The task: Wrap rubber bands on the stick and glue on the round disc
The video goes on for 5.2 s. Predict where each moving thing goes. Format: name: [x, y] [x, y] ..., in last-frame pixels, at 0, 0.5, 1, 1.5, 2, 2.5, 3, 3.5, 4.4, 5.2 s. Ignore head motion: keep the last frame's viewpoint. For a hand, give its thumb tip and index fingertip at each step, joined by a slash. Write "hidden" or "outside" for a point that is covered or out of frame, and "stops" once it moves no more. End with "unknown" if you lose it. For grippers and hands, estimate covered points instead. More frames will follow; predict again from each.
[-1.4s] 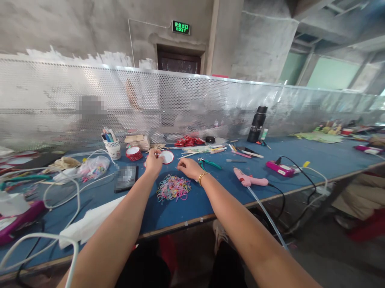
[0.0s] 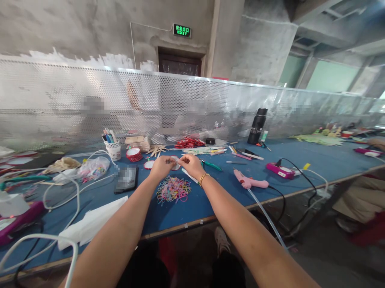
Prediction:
white round disc with red rim on a stick: [174, 162] [172, 162] [168, 161] [166, 161] [167, 161] [168, 162] [173, 162] [174, 162] [172, 161] [171, 163]
left hand: [175, 163]/[175, 165] [171, 162]/[172, 162] [166, 162]/[168, 159] [164, 161]/[167, 159] [165, 162]/[168, 159] [166, 163]/[169, 161] [175, 159]/[174, 161] [177, 162]/[176, 163] [175, 161]/[173, 163] [170, 160]/[171, 156]
right hand: [177, 161]/[180, 163] [179, 162]/[181, 164] [173, 175]/[174, 176] [170, 174]/[170, 174] [176, 175]/[175, 174] [173, 178]/[173, 178] [179, 160]/[180, 161] [177, 162]/[178, 163] [176, 162]/[173, 158] [172, 174]/[175, 154]

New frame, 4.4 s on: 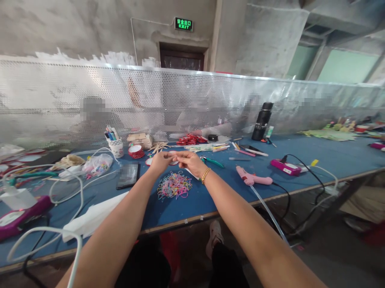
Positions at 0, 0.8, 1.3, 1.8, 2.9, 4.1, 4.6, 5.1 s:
white round disc with red rim on a stick: [173, 158] [172, 159] [174, 161] [175, 162] [175, 159] [176, 165] [176, 166] [174, 158]
right hand: [176, 158]/[173, 154] [173, 171]/[175, 151] [173, 172]/[174, 154] [173, 173]/[175, 155] [173, 167]/[175, 156] [180, 155]/[179, 155] stops

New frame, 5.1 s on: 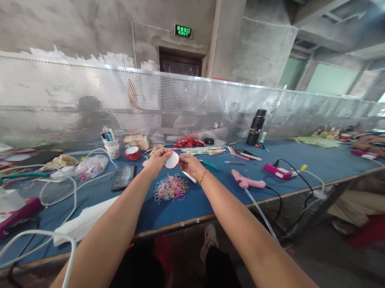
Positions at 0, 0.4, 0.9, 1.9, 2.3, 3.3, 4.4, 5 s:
left hand: [173, 153]/[172, 154] [171, 155]/[168, 155] [175, 161]/[174, 151] [175, 169]/[177, 155] [175, 170]/[177, 155] [171, 155]/[170, 156] [171, 158]/[168, 158] [166, 155]/[163, 156]
right hand: [178, 158]/[180, 158] [175, 159]/[175, 160] [177, 157]/[179, 159] [177, 158]/[178, 161] [177, 158]/[178, 161] [175, 160]/[176, 161] [178, 157]/[177, 161] [168, 188]/[166, 182]

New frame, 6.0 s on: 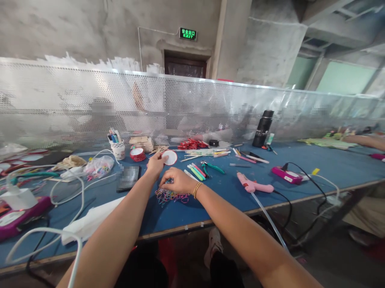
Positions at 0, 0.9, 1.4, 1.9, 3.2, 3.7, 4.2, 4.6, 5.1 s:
right hand: [160, 188]/[161, 188] [169, 185]/[168, 183] [174, 177]/[171, 177] [167, 177]/[167, 177] [177, 157]/[178, 160] [177, 171]/[175, 171] [182, 174]/[180, 175] [184, 175]/[181, 176] [185, 181]/[181, 182]

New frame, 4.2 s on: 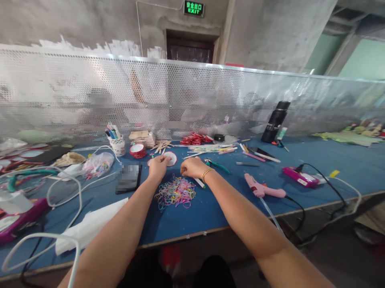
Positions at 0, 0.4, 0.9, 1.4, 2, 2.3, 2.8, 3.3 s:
white round disc with red rim on a stick: [172, 154] [174, 151] [173, 157] [175, 158] [178, 159] [178, 159] [169, 159] [176, 159]
right hand: [184, 175]/[182, 175] [186, 176]/[183, 177] [187, 184]/[183, 185] [180, 167]/[180, 167] [181, 160]/[183, 161] [181, 160]/[183, 162] [178, 159]/[174, 157] [172, 172]/[171, 152]

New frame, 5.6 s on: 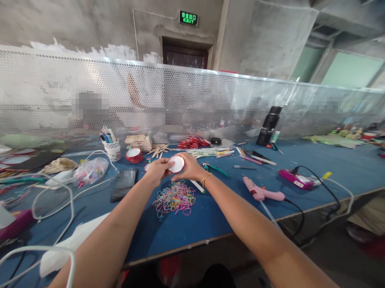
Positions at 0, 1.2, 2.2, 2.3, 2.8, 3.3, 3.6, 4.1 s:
left hand: [177, 162]/[172, 164] [176, 162]/[172, 160] [174, 161]/[171, 157] [172, 158]/[172, 158] [161, 151]/[166, 158] [163, 152]/[164, 159] [164, 153]/[164, 159] [171, 157]/[170, 158]
right hand: [172, 181]/[173, 158] [178, 164]/[174, 159] [178, 157]/[178, 164] [179, 156]/[176, 159] [177, 158]/[172, 158] [178, 159]/[172, 159] [178, 159]/[172, 159] [180, 158]/[175, 155]

